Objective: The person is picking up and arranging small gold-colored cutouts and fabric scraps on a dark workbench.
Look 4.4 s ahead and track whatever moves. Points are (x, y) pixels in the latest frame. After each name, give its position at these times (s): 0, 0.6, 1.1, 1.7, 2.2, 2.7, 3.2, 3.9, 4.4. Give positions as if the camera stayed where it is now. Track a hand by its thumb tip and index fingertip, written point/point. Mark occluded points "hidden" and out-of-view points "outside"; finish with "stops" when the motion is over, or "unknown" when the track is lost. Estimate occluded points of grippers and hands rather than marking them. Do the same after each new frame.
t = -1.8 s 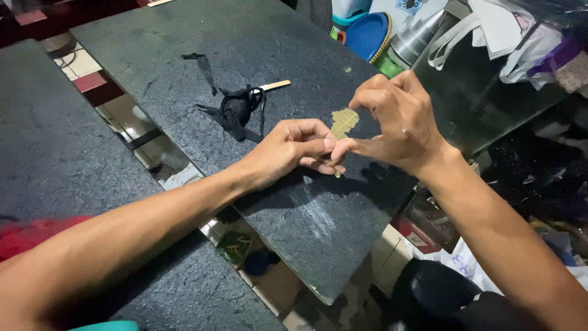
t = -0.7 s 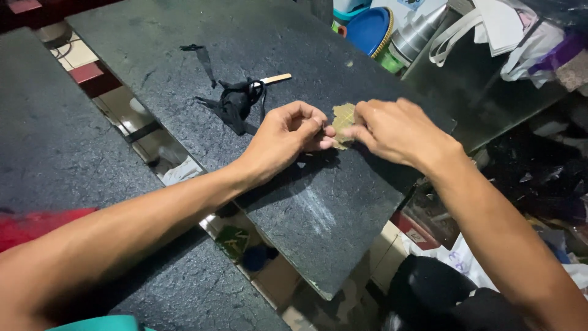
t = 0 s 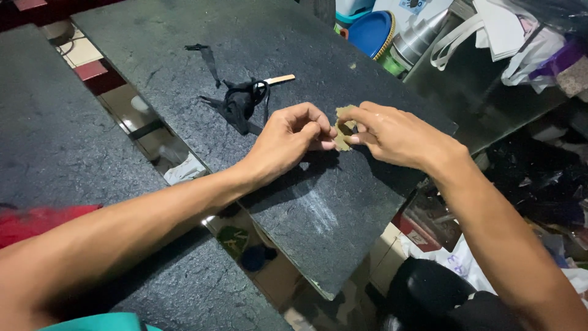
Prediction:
left hand: (322, 122)/(333, 126) (321, 109)/(329, 126) (326, 118)/(332, 121) (338, 132)/(340, 121) (332, 120)/(342, 115) (323, 102)/(334, 120) (311, 103)/(325, 105) stops
right hand: (349, 134)/(344, 128) (360, 149)/(355, 145) (361, 128)/(361, 134) (361, 127)/(361, 131) (362, 127)/(362, 128) (361, 129)/(359, 128) (345, 143)/(344, 140) (341, 146)/(348, 153) (351, 136)/(352, 146)

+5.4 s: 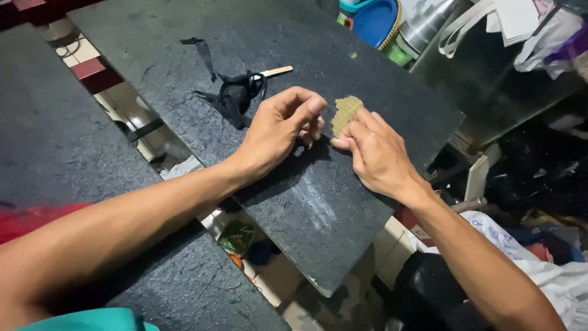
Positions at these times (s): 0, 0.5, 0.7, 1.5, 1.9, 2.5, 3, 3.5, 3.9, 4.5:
left hand: (319, 98)/(325, 104) (312, 103)/(327, 101) (322, 106)/(330, 109) (323, 116)/(336, 111) (330, 123)/(338, 120) (330, 124)/(340, 113) (333, 131)/(343, 111) (335, 136)/(346, 122) (336, 141)/(345, 131) (333, 131)/(343, 116)
right hand: (342, 139)/(350, 147) (363, 123)/(361, 140) (366, 114)/(360, 130) (344, 141)/(343, 124) (342, 146)/(343, 132) (343, 144)/(342, 134) (346, 141)/(341, 134) (342, 142)/(337, 142) (349, 143)/(341, 138) (354, 138)/(343, 124)

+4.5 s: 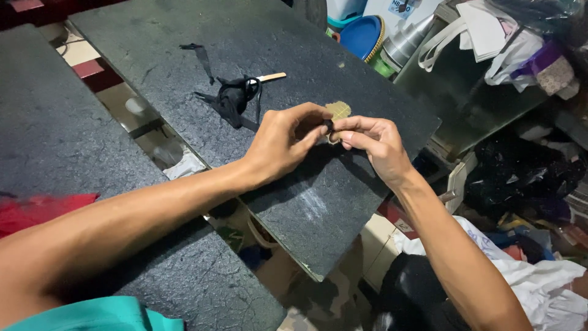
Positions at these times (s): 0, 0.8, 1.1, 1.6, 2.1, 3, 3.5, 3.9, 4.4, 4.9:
small black wad of scraps: (329, 125) (327, 128) (330, 134) (324, 124) (307, 109) (304, 104) (307, 106) (308, 109) (311, 112) (325, 126)
left hand: (324, 128)/(332, 115) (323, 127)/(331, 119) (332, 134)/(343, 125) (331, 132)/(334, 117) (301, 104)/(313, 95) (299, 90)/(312, 113) (302, 90)/(314, 116) (304, 97)/(313, 113) (306, 111)/(314, 100) (326, 135)/(330, 117)
right hand: (342, 136)/(332, 124) (331, 138)/(333, 120) (332, 132)/(334, 122) (340, 123)/(343, 117) (358, 112)/(356, 124) (336, 141)/(336, 143) (339, 134)/(339, 143) (346, 124)/(348, 138) (350, 118)/(342, 128) (346, 126)/(333, 122)

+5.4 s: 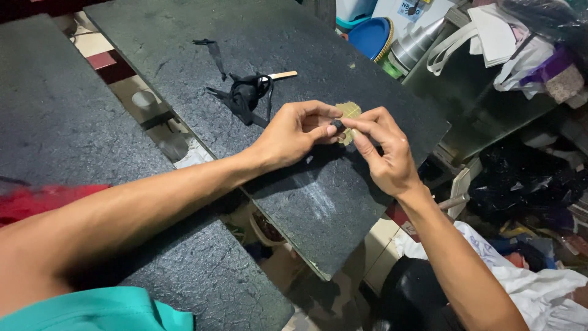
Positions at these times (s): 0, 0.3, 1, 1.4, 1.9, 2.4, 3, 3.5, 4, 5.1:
small black wad of scraps: (338, 125) (337, 123) (337, 124) (337, 123) (324, 108) (316, 102) (306, 94) stops
left hand: (337, 129)/(343, 113) (336, 126)/(341, 110) (335, 127)/(343, 111) (337, 125)/(348, 111) (321, 97)/(327, 113) (312, 81)/(313, 114) (306, 97)/(312, 87) (307, 97)/(313, 87) stops
right hand: (357, 131)/(344, 119) (351, 135)/(342, 115) (357, 134)/(348, 117) (366, 125)/(359, 114) (368, 123)/(364, 115) (340, 137)/(342, 141) (329, 139)/(337, 142) (332, 140)/(339, 141) (333, 135)/(343, 146) (332, 139)/(335, 138)

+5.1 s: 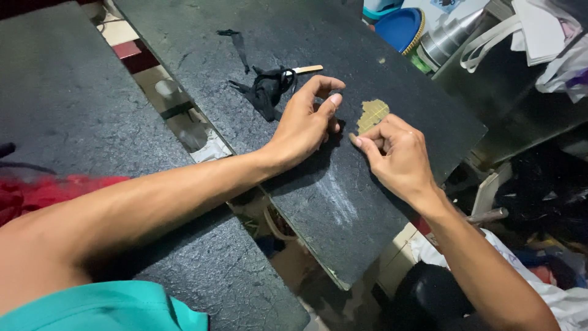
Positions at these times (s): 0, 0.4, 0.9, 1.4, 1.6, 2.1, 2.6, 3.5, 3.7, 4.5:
right hand: (357, 139)/(360, 139) (360, 132)/(364, 144) (353, 142)/(362, 141) (358, 135)/(364, 144) (356, 134)/(363, 145) (358, 133)/(362, 144) (363, 127)/(366, 140) (357, 135)/(363, 144) stops

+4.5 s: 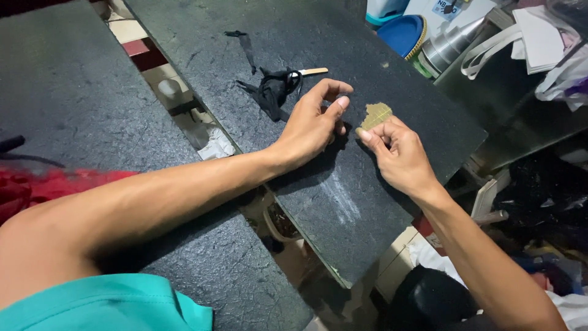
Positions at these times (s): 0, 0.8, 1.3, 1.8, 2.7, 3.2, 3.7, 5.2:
small black wad of scraps: (343, 95) (350, 105) (361, 113) (357, 118) (363, 116) (356, 110) (352, 109) hidden
left hand: (345, 99)/(352, 90) (351, 110)/(358, 91) (360, 119)/(372, 100) (365, 123)/(374, 114) (361, 117)/(373, 106) (350, 103)/(367, 101) (348, 95)/(359, 112) (345, 80)/(349, 107)
right hand: (361, 132)/(366, 143) (400, 109)/(375, 123) (392, 116)/(369, 123) (389, 117)/(364, 130) (405, 108)/(366, 127) (399, 107)/(376, 119) (387, 114)/(377, 125) (359, 137)/(365, 141)

